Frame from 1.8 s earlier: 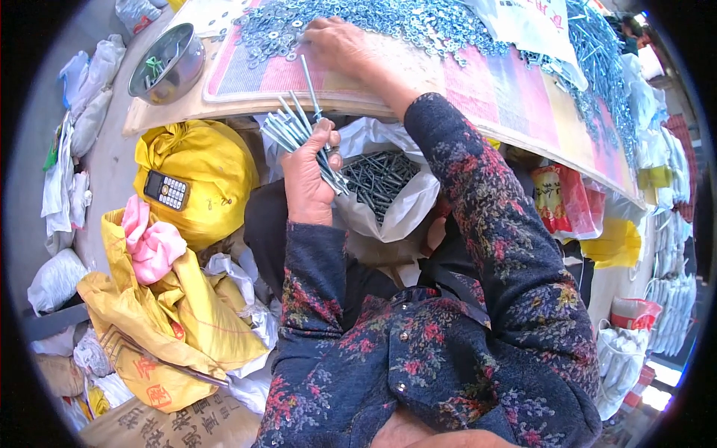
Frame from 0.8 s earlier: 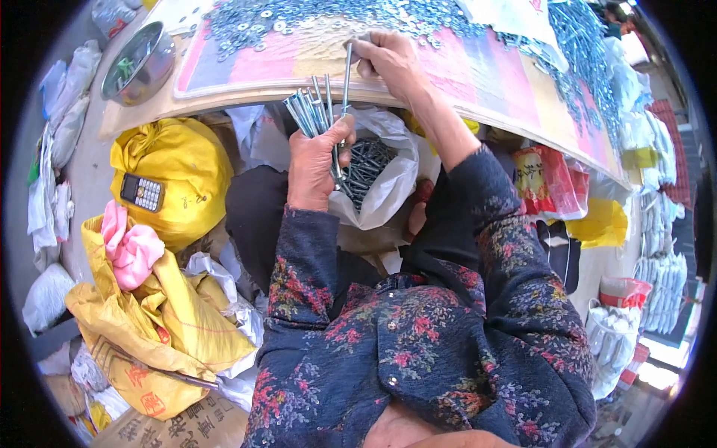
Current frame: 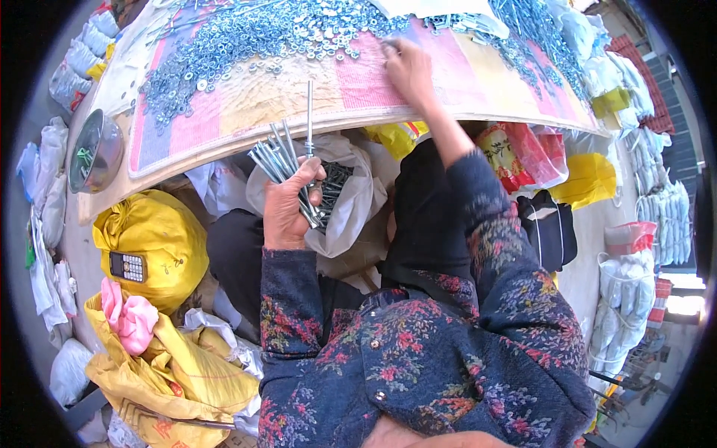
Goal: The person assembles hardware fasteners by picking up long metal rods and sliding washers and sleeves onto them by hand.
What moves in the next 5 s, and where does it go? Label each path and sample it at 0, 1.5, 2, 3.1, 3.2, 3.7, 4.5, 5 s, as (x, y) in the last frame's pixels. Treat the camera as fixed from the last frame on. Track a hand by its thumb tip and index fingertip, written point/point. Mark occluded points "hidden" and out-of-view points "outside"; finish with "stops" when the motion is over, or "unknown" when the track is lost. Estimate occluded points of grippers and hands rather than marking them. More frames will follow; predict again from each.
bundle of long metal bolts: (285, 174) (232, 186) (254, 189) (299, 189) (302, 188) (301, 181) (286, 183) (294, 182)
long metal bolt: (309, 118) (233, 132) (262, 131) hidden hidden hidden hidden hidden
short metal sleeve: hidden hidden hidden hidden hidden hidden (360, 71) (348, 87)
left hand: (314, 163)/(312, 159) (256, 164)/(247, 160) (278, 175)/(275, 169) (313, 177)/(322, 180) (316, 177)/(324, 181) (329, 174)/(335, 175) (317, 173)/(321, 176) (323, 175)/(327, 178)
right hand: (382, 49)/(382, 46) (294, 127)/(250, 141) (280, 136)/(262, 130) (336, 99)/(332, 111) (343, 95)/(340, 105) (414, 21)/(425, 24) (356, 70)/(361, 61) (357, 74)/(350, 74)

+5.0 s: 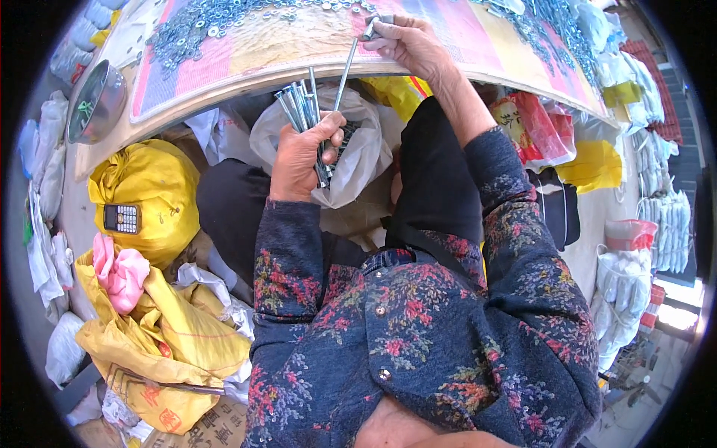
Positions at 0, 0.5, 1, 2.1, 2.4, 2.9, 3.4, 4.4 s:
bundle of long metal bolts: (306, 121) (287, 128) (250, 145) (259, 130) (251, 135) (227, 135) (236, 129) (293, 118)
long metal bolt: (345, 75) (323, 76) (265, 86) (276, 77) (257, 90) (227, 82) (241, 80) (312, 82)
short metal sleeve: (367, 37) (322, 80) (269, 127) hidden hidden hidden hidden hidden
left hand: (337, 115)/(341, 119) (321, 119)/(325, 122) (253, 122)/(270, 113) (288, 115)/(291, 109) (260, 111)/(266, 110) (245, 111)/(249, 111) (261, 106)/(267, 108) (319, 105)/(318, 105)
right hand: (377, 25)/(370, 25) (331, 68)/(317, 66) (258, 82)/(259, 88) (277, 31)/(273, 46) (248, 73)/(244, 70) (233, 27)/(238, 21) (236, 23)/(253, 26) (313, 63)/(308, 62)

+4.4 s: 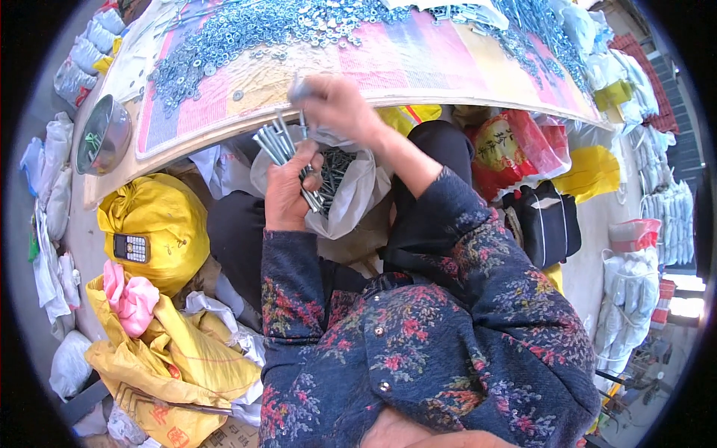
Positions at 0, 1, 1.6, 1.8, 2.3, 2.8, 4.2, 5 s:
bundle of long metal bolts: (287, 157) (290, 152) (273, 163) (269, 162) (261, 154) (221, 166) (308, 170) (327, 158)
long metal bolt: (303, 121) (320, 105) (299, 114) (296, 118) (280, 113) (219, 125) hidden hidden
long metal bolt: hidden hidden hidden hidden hidden hidden (334, 124) (355, 117)
small metal nut: hidden (325, 64) (297, 74) (293, 84) (282, 122) (230, 144) hidden hidden
left hand: (310, 143)/(310, 143) (323, 149)/(319, 146) (304, 158)/(302, 153) (299, 156)/(298, 151) (288, 143)/(281, 140) (255, 143)/(250, 143) (326, 158)/(334, 156) (351, 160)/(356, 154)
right hand: (303, 103)/(298, 102) (327, 65)/(336, 71) (299, 71)/(303, 77) (286, 82)/(293, 84) (291, 105)/(272, 116) (280, 134)/(258, 147) (335, 92)/(335, 101) (426, 14)/(432, 18)

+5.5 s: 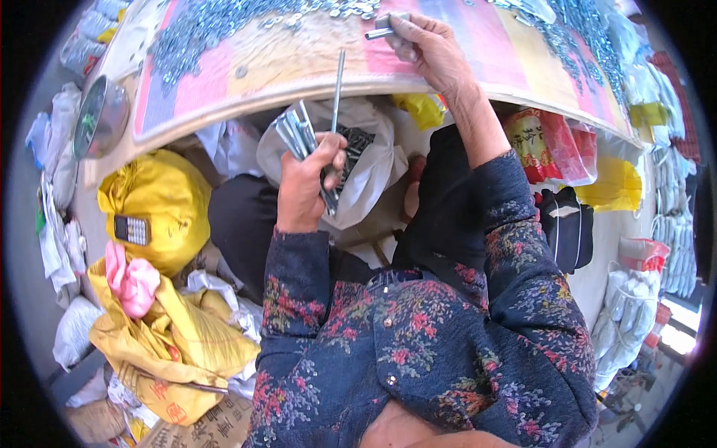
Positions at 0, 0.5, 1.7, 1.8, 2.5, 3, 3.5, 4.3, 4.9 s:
bundle of long metal bolts: (304, 146) (279, 151) (309, 139) (306, 142) (229, 168) (252, 153) (271, 141) (311, 145) (303, 150)
long metal bolt: (337, 93) (321, 108) (337, 90) (331, 93) (221, 111) (257, 100) (292, 87) (347, 95) (336, 95)
short metal sleeve: (379, 34) (326, 88) hidden hidden hidden hidden hidden hidden hidden
left hand: (332, 138)/(341, 144) (319, 147)/(323, 146) (338, 137)/(340, 136) (335, 138)/(338, 137) (244, 137)/(253, 135) (274, 133)/(281, 133) (303, 132)/(308, 132) (345, 140)/(340, 137) (339, 141)/(334, 138)
right hand: (394, 20)/(382, 26) (320, 79)/(316, 78) (350, 36)/(355, 45) (341, 40)/(346, 49) (259, 101)/(249, 89) (262, 18)/(268, 12) (296, 38)/(299, 48) outside (415, 5)/(419, 5)

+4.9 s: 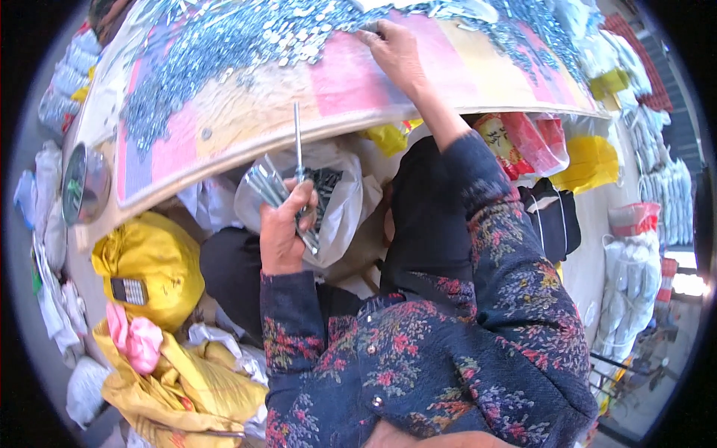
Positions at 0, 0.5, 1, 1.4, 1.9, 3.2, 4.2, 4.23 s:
bundle of long metal bolts: (276, 199) (265, 202) (233, 211) (240, 204) (196, 222) (225, 241) (237, 237) (237, 234)
long metal bolt: (298, 141) (289, 148) (243, 161) (252, 170) (184, 187) (232, 187) (249, 183) (247, 171)
small metal nut: hidden (284, 105) (248, 180) (256, 184) (200, 206) hidden hidden hidden
left hand: (307, 186)/(303, 183) (296, 195)/(295, 194) (262, 196)/(260, 193) (260, 197)/(256, 195) (233, 199)/(228, 196) (251, 226)/(255, 220) (264, 216)/(271, 211) (258, 212)/(269, 209)
right hand: (361, 36)/(366, 35) (285, 108)/(286, 107) (236, 152)/(224, 162) (247, 170)/(219, 173) (243, 200)/(225, 199) (241, 212)/(234, 208) (277, 117)/(282, 132) (292, 94)/(292, 109)

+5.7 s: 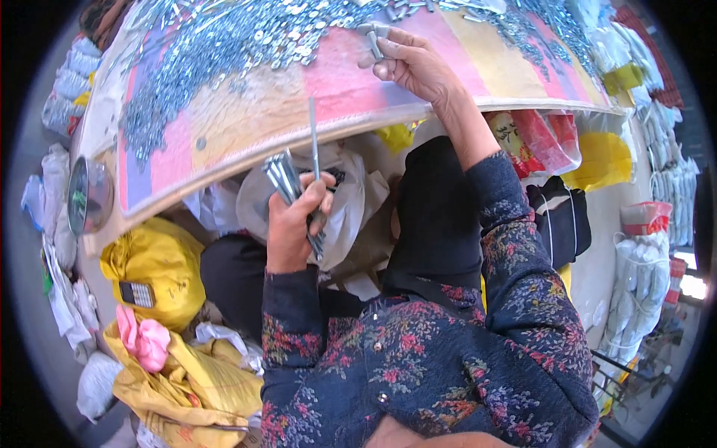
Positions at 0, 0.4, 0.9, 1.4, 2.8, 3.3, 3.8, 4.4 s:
bundle of long metal bolts: (291, 193) (271, 202) (232, 218) (221, 233) (237, 220) (227, 217) (238, 211) (262, 199)
long metal bolt: (315, 140) (298, 142) (244, 167) (234, 177) (242, 169) (218, 161) (236, 159) (272, 142)
short metal sleeve: (374, 45) (311, 92) hidden hidden hidden hidden hidden hidden
left hand: (319, 184)/(329, 184) (300, 191)/(307, 196) (254, 212)/(262, 213) (245, 220)/(253, 219) (258, 208)/(268, 200) (237, 191)/(250, 185) (256, 191)/(264, 185) (285, 188)/(294, 181)
right hand: (381, 37)/(364, 33) (319, 90)/(312, 93) (236, 112)/(236, 106) (224, 119)/(227, 116) (234, 123)/(231, 133) (236, 105)/(238, 90) (241, 82)/(247, 71) (272, 94)/(273, 101)

